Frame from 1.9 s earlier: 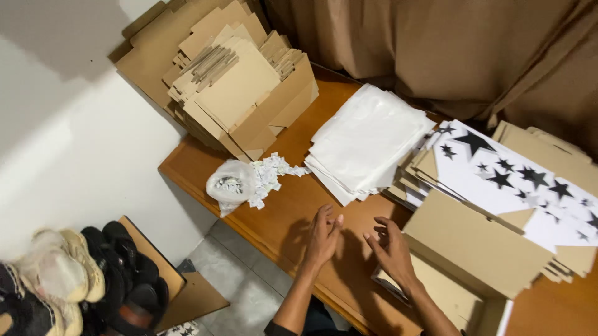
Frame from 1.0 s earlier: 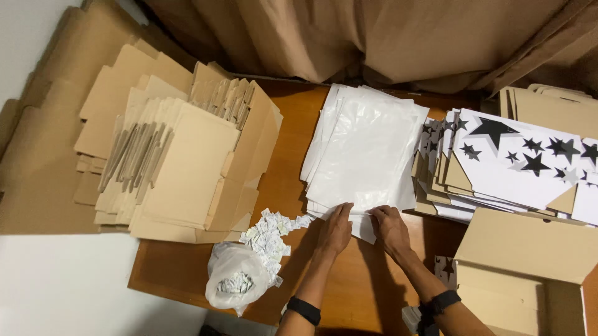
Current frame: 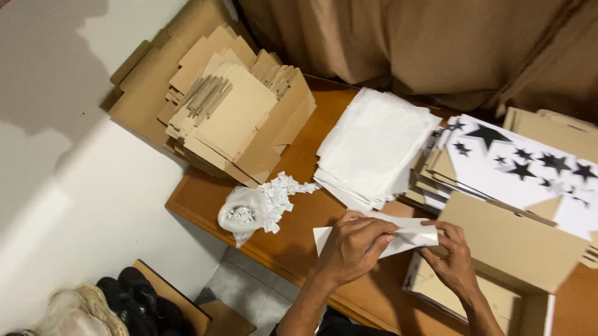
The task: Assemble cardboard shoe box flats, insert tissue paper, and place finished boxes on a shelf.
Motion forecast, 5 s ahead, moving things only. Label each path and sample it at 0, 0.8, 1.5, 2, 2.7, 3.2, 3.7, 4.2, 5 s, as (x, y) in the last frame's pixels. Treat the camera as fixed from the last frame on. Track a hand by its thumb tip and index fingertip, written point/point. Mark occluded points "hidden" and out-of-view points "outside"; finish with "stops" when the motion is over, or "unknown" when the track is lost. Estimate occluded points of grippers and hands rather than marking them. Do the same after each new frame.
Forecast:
white tissue paper sheet: (388, 233) (494, 291) (464, 273) (472, 276) (453, 286) (441, 285) (444, 289) (436, 284) (436, 284)
left hand: (393, 240)/(396, 232) (473, 248)/(467, 242) (409, 245)/(405, 234) (435, 256)/(432, 238) (427, 291)/(441, 256) (412, 291)/(431, 255) (429, 292)/(435, 265) (372, 274)/(363, 254) (278, 230)/(273, 223)
right hand: (420, 251)/(420, 238) (556, 333)/(560, 306) (536, 303)/(545, 299) (536, 309)/(560, 291) (479, 306)/(482, 271) (467, 299)/(468, 267) (462, 313)/(464, 281) (405, 286)/(404, 264) (279, 223)/(280, 211)

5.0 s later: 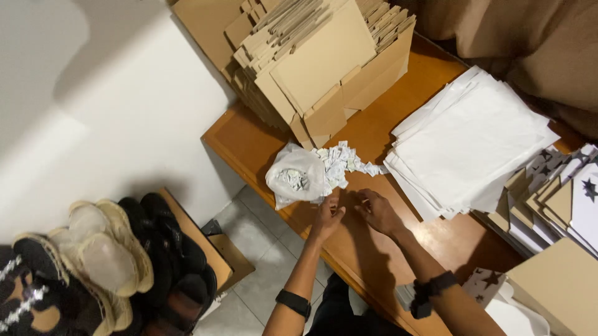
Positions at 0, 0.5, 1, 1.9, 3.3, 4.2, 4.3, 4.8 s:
star-patterned shoe box: (542, 299) (542, 299) (542, 299) (542, 299) (533, 271) (538, 274) (536, 274) (537, 296)
small white silica gel packet: hidden (331, 172) (347, 196) (525, 274) (579, 307) (579, 307) (579, 307) hidden
left hand: (343, 208)/(337, 199) (330, 200)/(327, 191) (348, 205)/(345, 198) (500, 260)/(492, 244) (524, 286)/(514, 260) (566, 240)/(539, 205) (576, 237)/(542, 199) (560, 277)/(544, 259)
right hand: (357, 206)/(358, 192) (335, 185)/(339, 170) (355, 200)/(356, 191) (526, 277)/(525, 271) outside outside outside outside

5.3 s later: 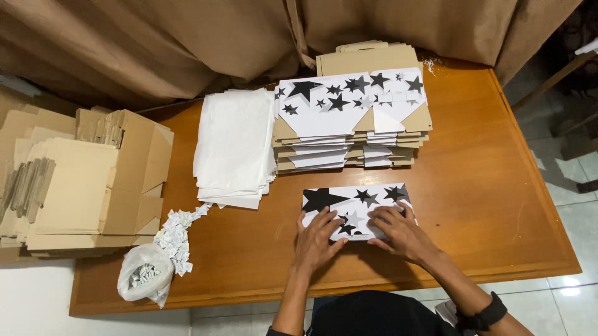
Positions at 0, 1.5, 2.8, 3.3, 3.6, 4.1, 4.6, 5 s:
star-patterned shoe box: (358, 213) (358, 205) (359, 203) (356, 209) (338, 215) (322, 281) outside outside
left hand: (346, 242)/(342, 224) (344, 237)/(347, 228) (350, 234)/(350, 229) (378, 254)/(370, 247) (368, 258)/(349, 243) (345, 331)/(293, 307) outside outside
right hand: (369, 243)/(371, 223) (376, 239)/(365, 229) (365, 231)/(363, 219) (416, 199)/(409, 176) (399, 228)/(393, 194) (370, 293)/(357, 260) outside outside

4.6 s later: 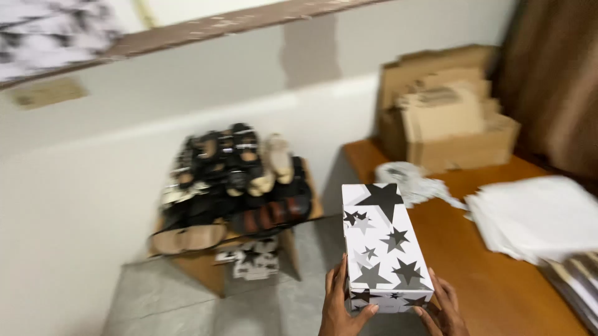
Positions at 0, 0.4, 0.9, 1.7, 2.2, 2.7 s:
star-patterned shoe box: (383, 247) (263, 219) (160, 125) (85, 33) (53, 29) (46, 40)
left hand: (377, 306)/(343, 256) (258, 286)/(214, 251) (174, 199)/(112, 181) (99, 105)/(42, 70) (64, 79)/(9, 44) (53, 80)/(1, 53)
right hand: (417, 307)/(429, 274) (314, 266)/(317, 234) (226, 181)/(224, 144) (148, 90)/(144, 51) (98, 68)/(93, 28) (92, 70)/(85, 38)

